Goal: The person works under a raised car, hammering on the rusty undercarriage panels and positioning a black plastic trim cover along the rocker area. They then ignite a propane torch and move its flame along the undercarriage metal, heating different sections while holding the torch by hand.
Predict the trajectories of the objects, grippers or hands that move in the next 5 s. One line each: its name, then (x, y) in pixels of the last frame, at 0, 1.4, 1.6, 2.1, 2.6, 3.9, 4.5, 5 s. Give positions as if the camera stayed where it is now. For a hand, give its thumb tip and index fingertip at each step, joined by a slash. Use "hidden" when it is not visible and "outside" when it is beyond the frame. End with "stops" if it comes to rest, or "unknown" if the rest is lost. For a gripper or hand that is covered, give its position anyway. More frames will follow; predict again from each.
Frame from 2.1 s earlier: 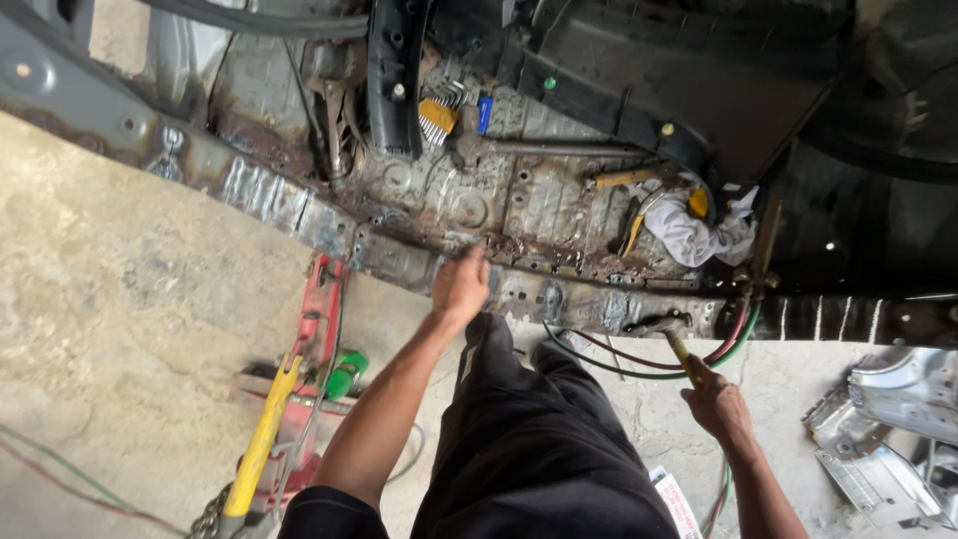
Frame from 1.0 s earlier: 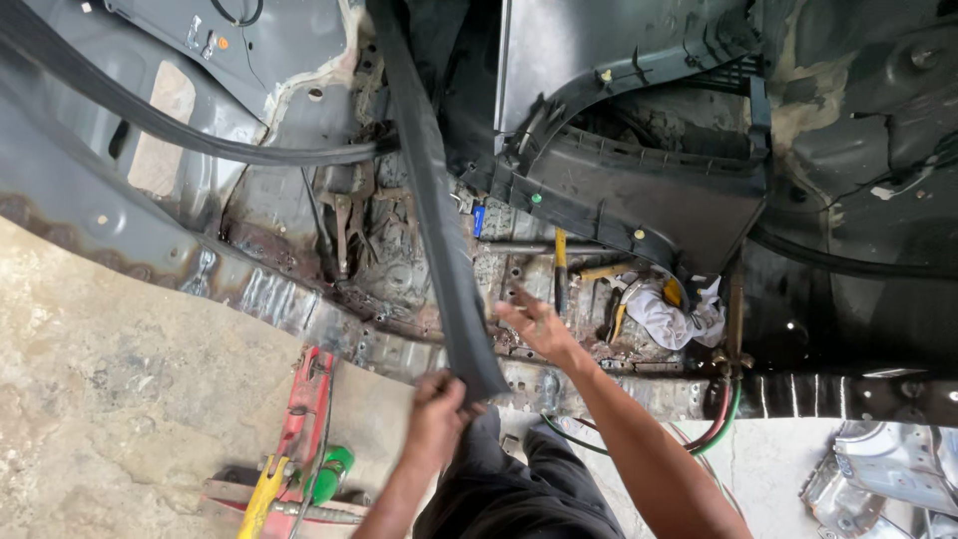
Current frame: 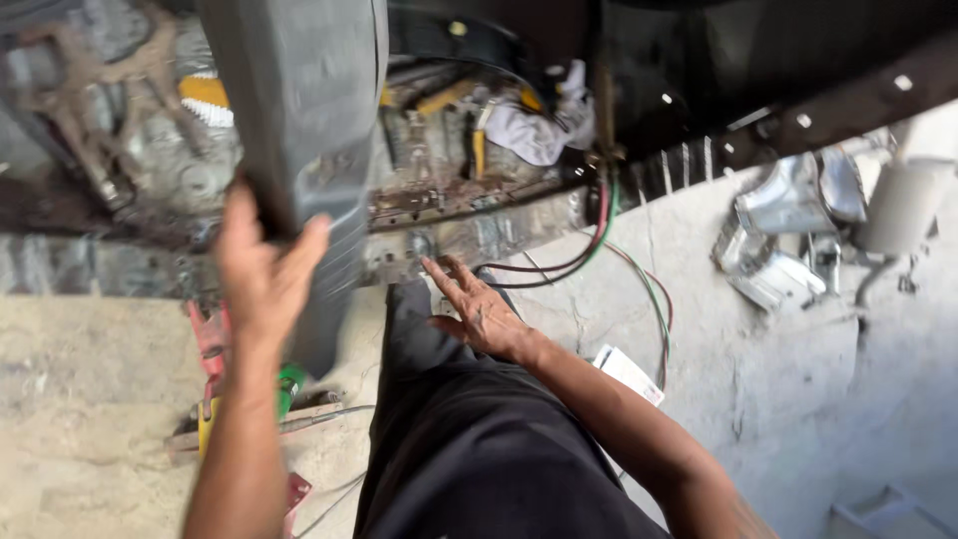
long black plastic trim cover: (299, 142) (372, 265) (369, 260) (379, 261) (376, 256) (374, 283) (400, 262) (393, 259)
red and green gas hoses: (584, 255) (618, 276) (613, 276) (597, 271) (606, 267) (617, 277) (639, 274) (644, 273)
left hand: (322, 223)/(273, 172) (344, 256)/(358, 232) (353, 248)/(369, 225) (357, 255)/(376, 232) (358, 250)/(379, 228) (363, 293)/(364, 266) (390, 263)/(393, 242) (384, 258)/(385, 234)
right hand: (443, 318)/(447, 255) (627, 244)/(627, 239) (622, 249)/(624, 241) (605, 252)/(609, 238) (613, 253)/(618, 240) (625, 269)/(624, 259) (652, 263)/(651, 255) (655, 255)/(655, 249)

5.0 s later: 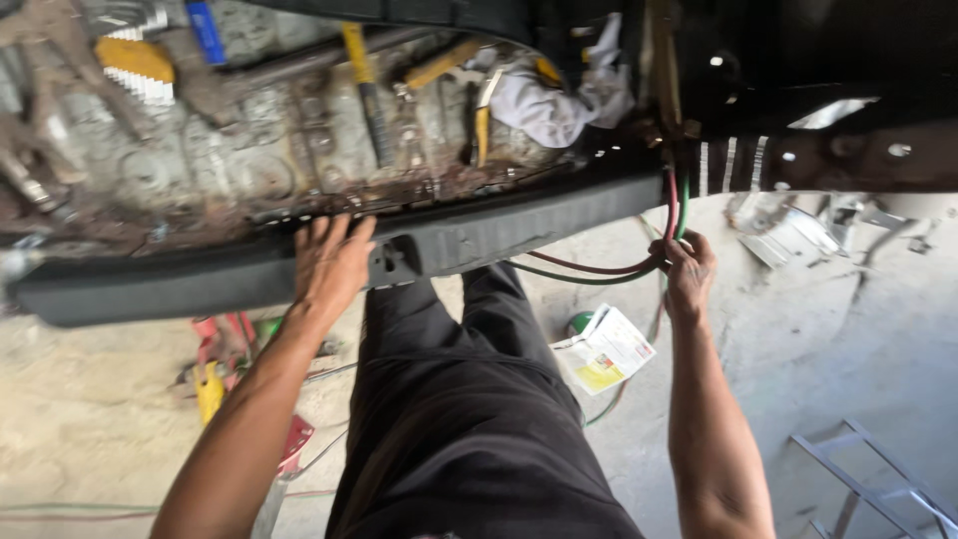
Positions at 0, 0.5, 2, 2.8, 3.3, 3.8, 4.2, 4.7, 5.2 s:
red and green gas hoses: (659, 260) (646, 260) (628, 239) stops
left hand: (371, 247)/(371, 219) (375, 247)/(374, 219) (368, 247)/(354, 222) (368, 247)/(351, 218) (313, 228)/(294, 234) (312, 228)/(296, 231) (312, 226)/(298, 230) (307, 231)/(289, 229) (249, 223)/(241, 232)
right hand: (674, 239)/(674, 230) (659, 240)/(663, 226) (528, 251)/(526, 191) stops

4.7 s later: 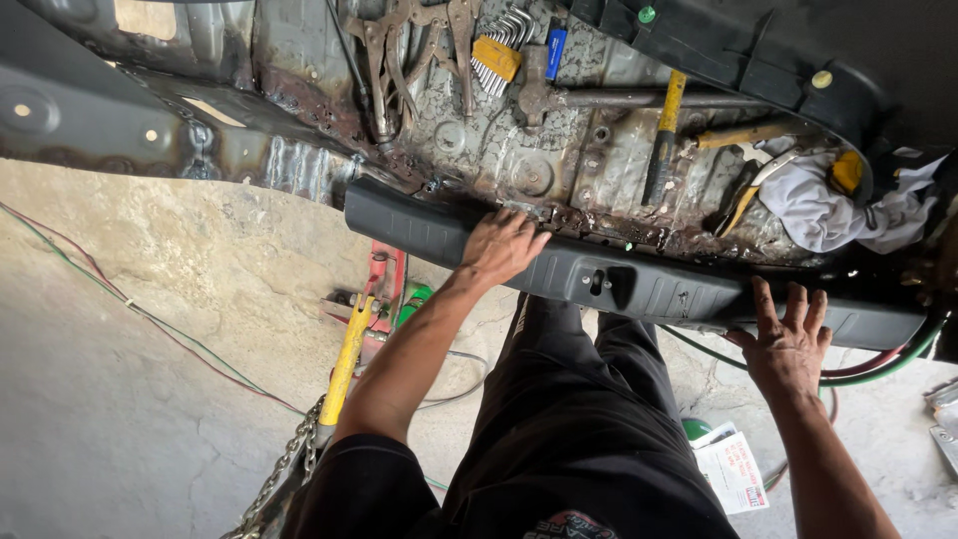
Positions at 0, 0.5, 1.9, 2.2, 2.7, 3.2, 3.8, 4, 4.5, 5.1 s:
left hand: (541, 233)/(522, 225) (502, 209)/(487, 212) stops

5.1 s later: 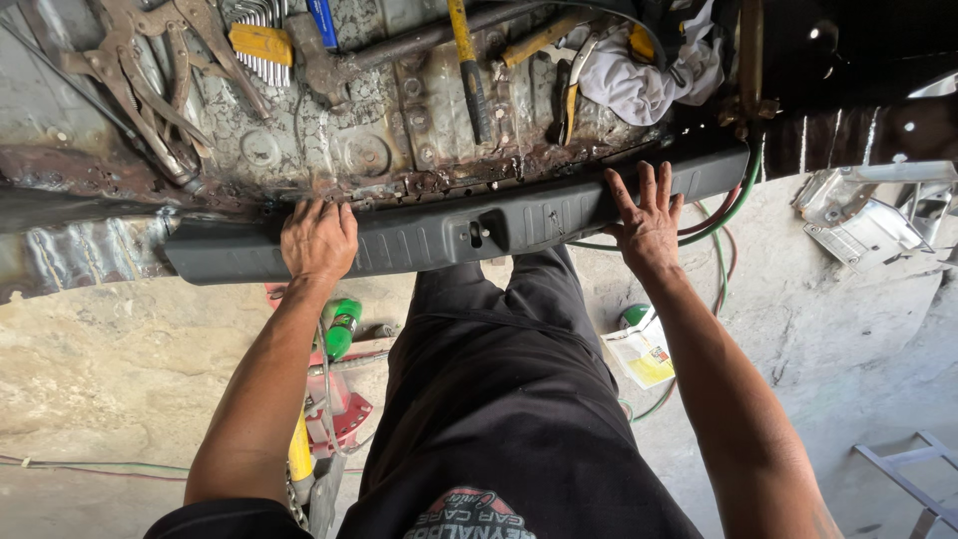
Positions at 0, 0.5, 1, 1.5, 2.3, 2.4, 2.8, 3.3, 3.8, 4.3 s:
long black plastic trim cover: (474, 232) (475, 232) (476, 232) (476, 232) (475, 232) (475, 232) (475, 230) (474, 230) (472, 225) (420, 137)
left hand: (347, 206)/(337, 213) (347, 207)/(337, 214) (347, 207)/(338, 211) (347, 206)/(338, 213) (348, 206)/(338, 213) (347, 206)/(338, 214) (346, 204)/(337, 210) (401, 223)/(380, 205) (450, 224)/(444, 186) (357, 144)/(345, 89)
right hand: (606, 232)/(608, 169) (606, 233)/(609, 171) (606, 233)/(609, 171) (606, 233)/(611, 171) (606, 233)/(611, 170) (607, 233)/(611, 171) (605, 231)/(608, 169) (602, 228)/(605, 167) (599, 217)/(605, 165) (614, 219)/(654, 176)

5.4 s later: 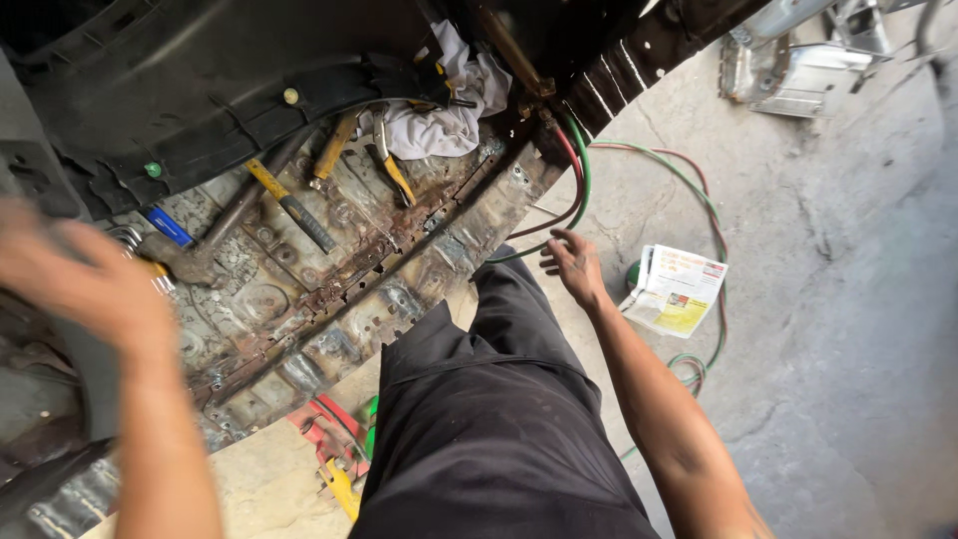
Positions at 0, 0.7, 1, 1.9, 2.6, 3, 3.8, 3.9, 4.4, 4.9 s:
long black plastic trim cover: (52, 210) (72, 269) (72, 269) (72, 269) outside (34, 480) stops
brass gas torch: (509, 52) (509, 52) (509, 52) (481, 53) (562, 195) (530, 224) (509, 259) (512, 263) (568, 309) (613, 326)
red and green gas hoses: (572, 213) (572, 213) (572, 213) (572, 213) (539, 364) (525, 394) (536, 445) (543, 444) (631, 446) (676, 458)
blue lighter: (169, 226) (169, 226) (169, 226) (169, 226) (169, 226) (264, 262) (449, 332) (499, 342) (568, 372) (612, 386)
left hand: (149, 252)/(150, 243) (463, 286)/(444, 217) (461, 287)/(441, 218) (415, 331)/(398, 316) (97, 254)/(68, 251) (201, 212)/(182, 214) (468, 332)/(464, 330) (520, 346)/(520, 342) (592, 360)/(582, 350) (632, 373)/(623, 368)
right hand: (552, 242)/(549, 233) (516, 212)/(512, 217) (512, 205)/(506, 217) (505, 99)/(509, 99) (581, 275)/(584, 260) (557, 320)/(567, 293) (545, 360)/(573, 282) (549, 359)/(574, 281) (600, 374)/(609, 303) (639, 387)/(648, 321)

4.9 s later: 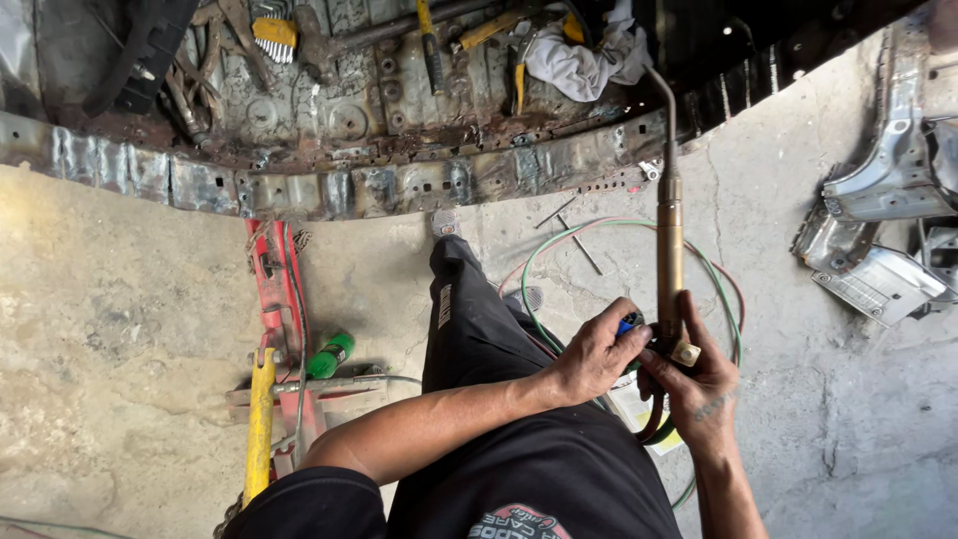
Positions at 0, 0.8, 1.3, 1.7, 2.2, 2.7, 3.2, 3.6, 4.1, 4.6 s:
brass gas torch: (669, 240) (606, 317) (584, 309) (594, 307) (618, 321) (617, 322) (607, 317) (608, 299) (600, 303) (609, 310)
red and green gas hoses: (654, 431) (682, 490) (676, 230) (688, 235) (710, 247) (718, 249) (689, 240) (679, 227) (691, 235) (703, 242)
blue lighter: (627, 323) (496, 259) (490, 208) (510, 203) (523, 206) (534, 201) (516, 207) (505, 202) (502, 194) (520, 205)
left hand: (649, 330)/(638, 331) (494, 230)/(508, 231) (495, 178)/(515, 192) (522, 175)/(536, 195) (517, 178)/(533, 188) (521, 175)/(540, 193) (514, 182)/(524, 204) (501, 180)/(512, 198) (495, 177)/(508, 197) (515, 190)/(529, 210)
right hand: (647, 352)/(686, 293) (649, 435)/(651, 370) (624, 423)/(626, 354) (626, 425)/(637, 358) (646, 445)/(659, 379) (646, 443)/(658, 376) (642, 432)/(648, 374) (637, 414)/(649, 356) (633, 419)/(641, 362) (641, 430)/(650, 373)

